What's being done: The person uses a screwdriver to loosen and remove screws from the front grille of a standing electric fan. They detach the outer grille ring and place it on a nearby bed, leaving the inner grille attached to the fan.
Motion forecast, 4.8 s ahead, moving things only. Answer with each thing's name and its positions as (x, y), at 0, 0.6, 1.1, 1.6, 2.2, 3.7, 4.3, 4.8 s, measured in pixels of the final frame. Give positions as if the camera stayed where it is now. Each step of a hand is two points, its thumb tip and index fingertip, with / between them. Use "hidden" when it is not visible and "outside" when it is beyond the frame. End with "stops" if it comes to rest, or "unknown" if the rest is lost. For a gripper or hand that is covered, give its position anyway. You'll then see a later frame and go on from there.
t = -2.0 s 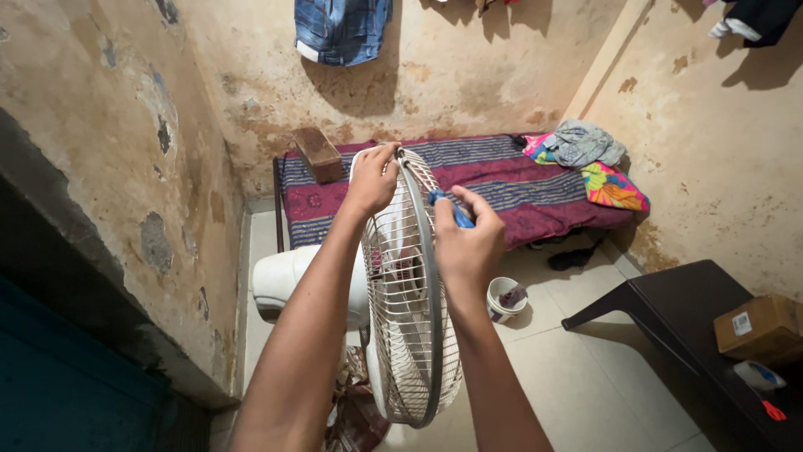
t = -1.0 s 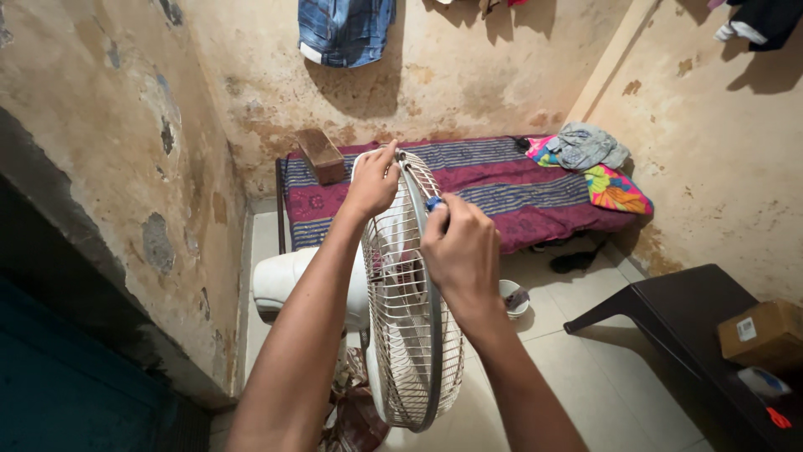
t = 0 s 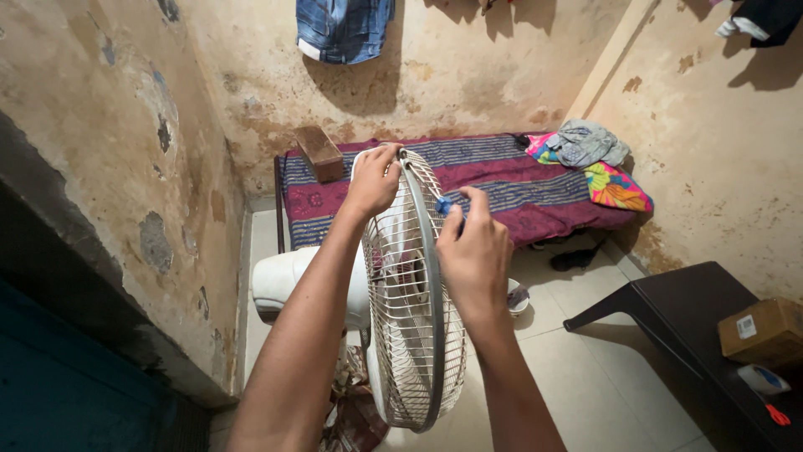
right hand: (457, 206)/(465, 188) (456, 210)/(461, 203) (453, 213)/(452, 208) (457, 212)/(448, 207) (445, 218)/(435, 196) (439, 209)/(441, 193) (433, 245)/(430, 199) (445, 207)/(441, 214)

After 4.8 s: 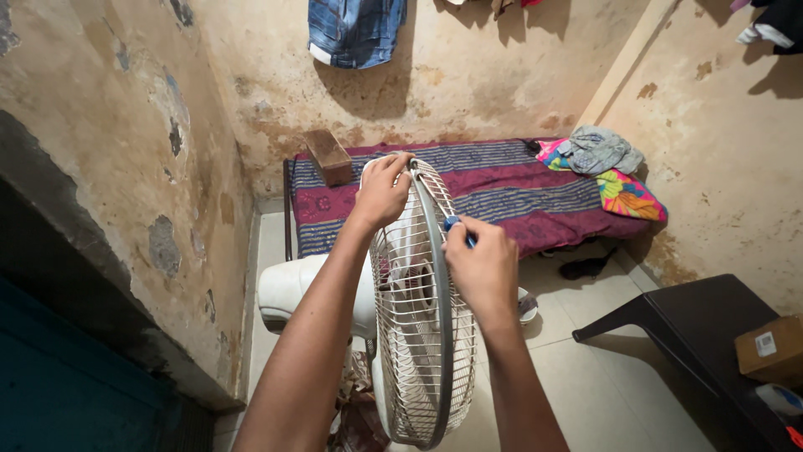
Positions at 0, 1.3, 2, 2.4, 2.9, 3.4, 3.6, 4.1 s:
right hand: (457, 225)/(452, 230) (452, 251)/(441, 236) (451, 215)/(458, 198) (453, 246)/(443, 215) (454, 233)/(463, 215) (442, 245)/(438, 212) (448, 225)/(451, 201) (463, 227)/(452, 219)

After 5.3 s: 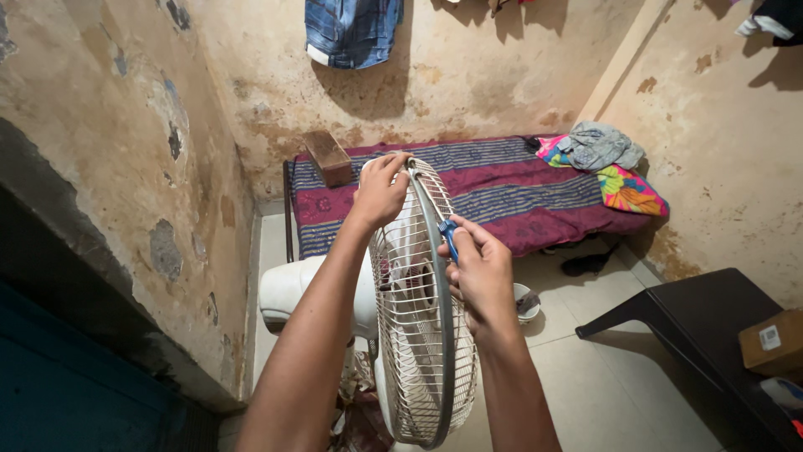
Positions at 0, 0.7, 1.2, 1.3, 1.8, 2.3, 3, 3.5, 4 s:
blue-handled screwdriver: (448, 229) (450, 222) (443, 229) (442, 228) (427, 218) (450, 221) stops
right hand: (457, 230)/(450, 215) (453, 225)/(456, 208) (439, 231)/(447, 213) (449, 230)/(451, 213) (423, 251)/(418, 244) (462, 217)/(460, 221) (447, 234)/(438, 205) (459, 218)/(461, 207) (461, 217)/(463, 206)

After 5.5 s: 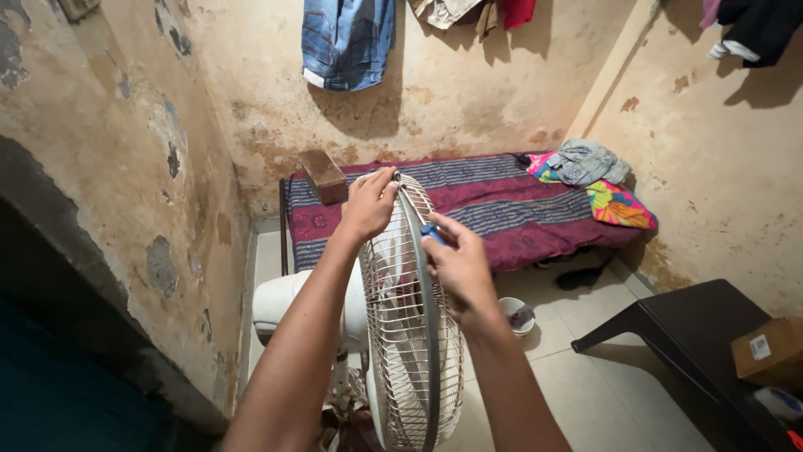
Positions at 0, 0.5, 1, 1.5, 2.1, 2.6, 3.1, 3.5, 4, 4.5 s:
blue-handled screwdriver: (429, 231) (422, 229) (419, 226) (401, 228) (401, 227) (398, 229) (375, 227) (374, 233) (397, 233) (379, 239)
left hand: (394, 185)/(392, 169) (429, 250)/(420, 223) (433, 255)/(413, 234) (414, 255)/(399, 232) (402, 244)/(393, 231) (401, 250)/(389, 231) (372, 237)/(360, 234) (374, 241)/(348, 243) (400, 243)/(387, 236) (374, 237)/(366, 254)
right hand: (423, 244)/(426, 219) (417, 241)/(404, 215) (412, 165)/(401, 165) (377, 158)/(364, 176) (384, 159)/(363, 167) (380, 165)/(362, 176) (377, 172)/(360, 179) (373, 175)/(359, 182) stops

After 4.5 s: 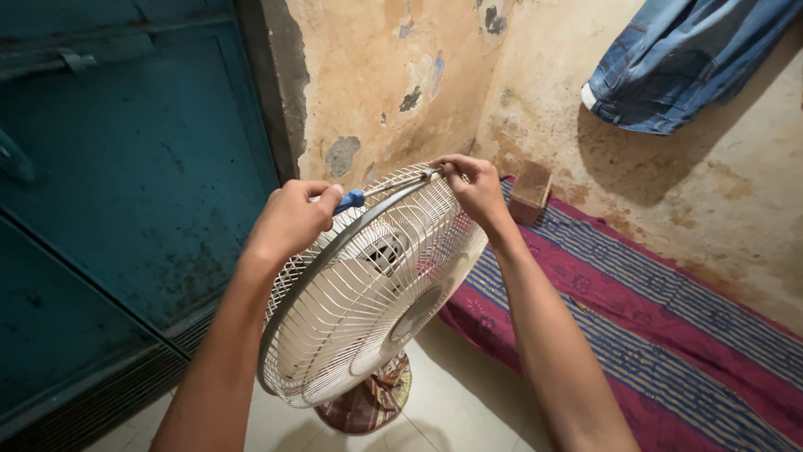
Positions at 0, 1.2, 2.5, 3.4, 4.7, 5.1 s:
left hand: (340, 187)/(337, 201) (349, 207)/(342, 201) (357, 196)/(348, 196) (358, 210)/(347, 207) (356, 194)/(352, 202) (362, 213)/(342, 208)

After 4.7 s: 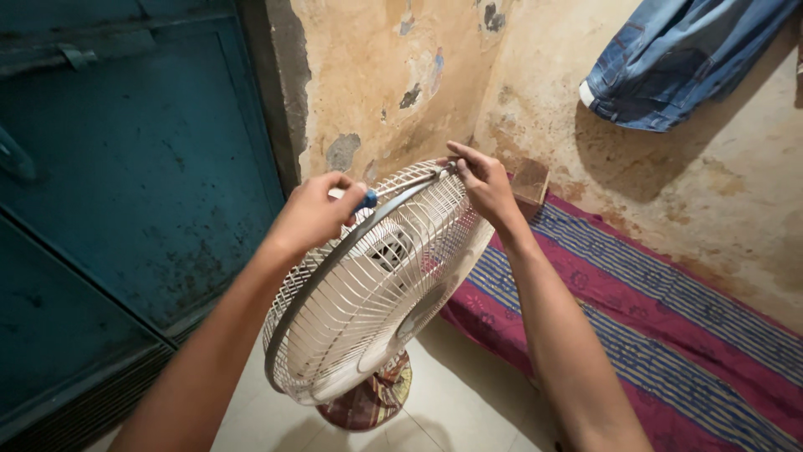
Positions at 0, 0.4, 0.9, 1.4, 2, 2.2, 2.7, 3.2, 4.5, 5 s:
left hand: (367, 189)/(361, 198) (373, 208)/(352, 204) (371, 200)/(364, 196) (363, 208)/(360, 195) (363, 209)/(360, 200) (367, 210)/(369, 196) (377, 212)/(374, 194) (362, 208)/(364, 187) (367, 211)/(369, 191) (358, 208)/(366, 186)
right hand: (456, 162)/(447, 143) (455, 161)/(445, 146) (465, 151)/(445, 148) stops

